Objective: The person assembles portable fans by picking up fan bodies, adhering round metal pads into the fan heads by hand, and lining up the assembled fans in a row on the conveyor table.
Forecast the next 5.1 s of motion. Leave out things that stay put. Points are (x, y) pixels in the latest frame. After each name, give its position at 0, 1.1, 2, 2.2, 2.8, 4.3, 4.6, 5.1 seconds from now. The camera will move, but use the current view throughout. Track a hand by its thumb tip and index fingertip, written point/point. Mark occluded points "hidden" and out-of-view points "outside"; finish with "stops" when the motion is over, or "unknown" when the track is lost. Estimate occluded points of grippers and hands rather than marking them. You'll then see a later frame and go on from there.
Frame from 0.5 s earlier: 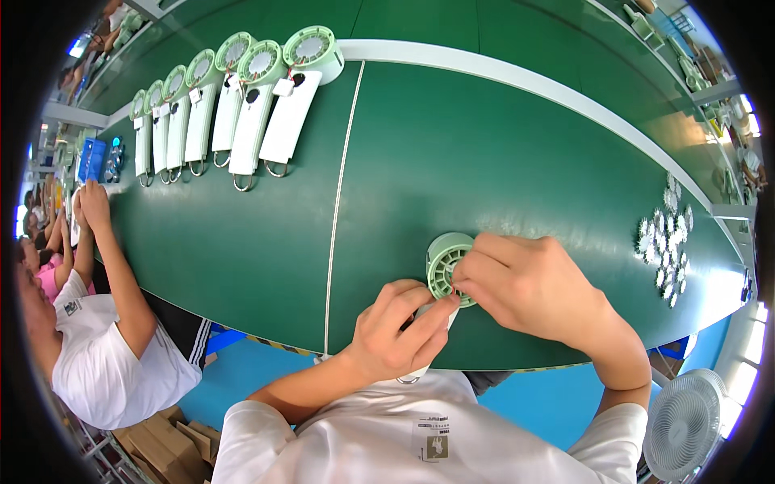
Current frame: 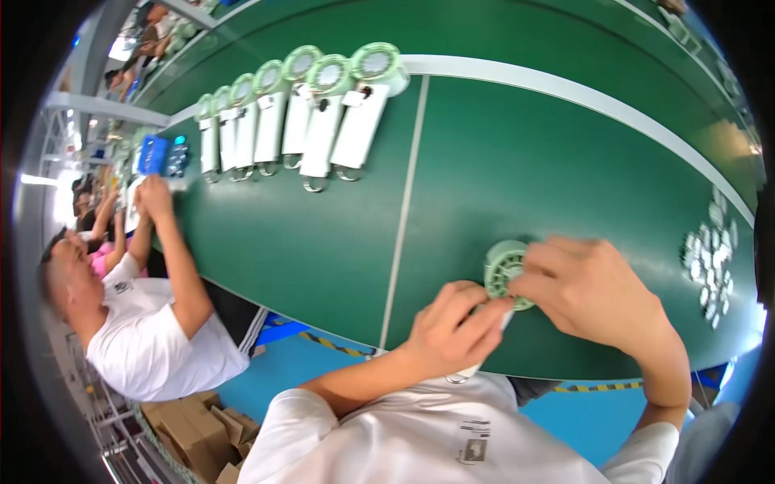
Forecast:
green and white portable fan: (496, 307) (495, 275) (508, 279) stops
round spiked metal pad: hidden hidden (545, 324) (544, 321) (529, 299) (537, 245) (529, 245) (526, 246)
left hand: (494, 315)/(509, 302) (489, 277)/(496, 258) (518, 330)/(527, 306) (517, 326)/(530, 307) (506, 305)/(518, 288) (520, 282)/(532, 217) (516, 282)/(528, 216) (512, 285)/(521, 216)
right hand: (536, 293)/(528, 289) (681, 252)/(696, 245) (561, 331)/(550, 300) (559, 330)/(564, 300) (541, 322)/(545, 310) (550, 272)/(550, 258) (543, 272)/(543, 260) (535, 275)/(538, 261)

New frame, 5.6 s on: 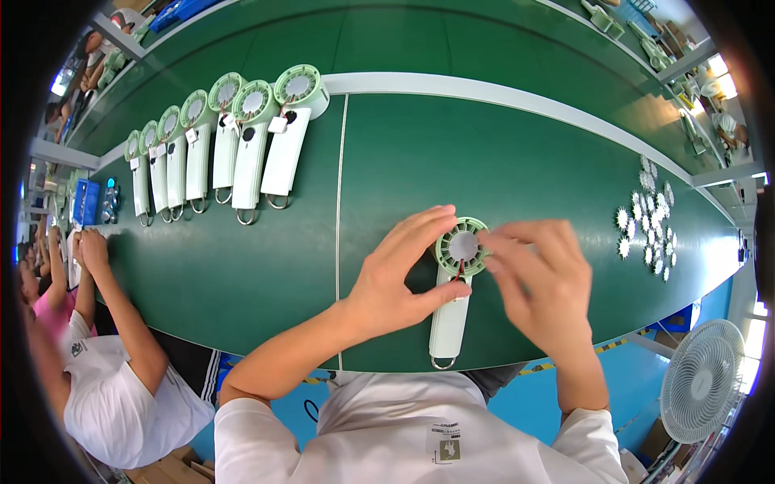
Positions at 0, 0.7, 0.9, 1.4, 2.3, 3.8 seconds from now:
green and white portable fan: (455, 284) (349, 123) (322, 135) stops
round spiked metal pad: (464, 247) (364, 86) (333, 89) (333, 89) (333, 89) hidden
left hand: (460, 290)/(454, 220) (353, 163)/(344, 125) (332, 218)/(332, 195) (520, 232)/(505, 137) (474, 204)/(462, 163) (592, 28)/(588, 0)
right hand: (500, 256)/(496, 242) (360, 113)/(367, 94) (388, 181)/(391, 158) (486, 134)/(471, 141) (489, 211)/(495, 220) (487, 202)/(479, 221)

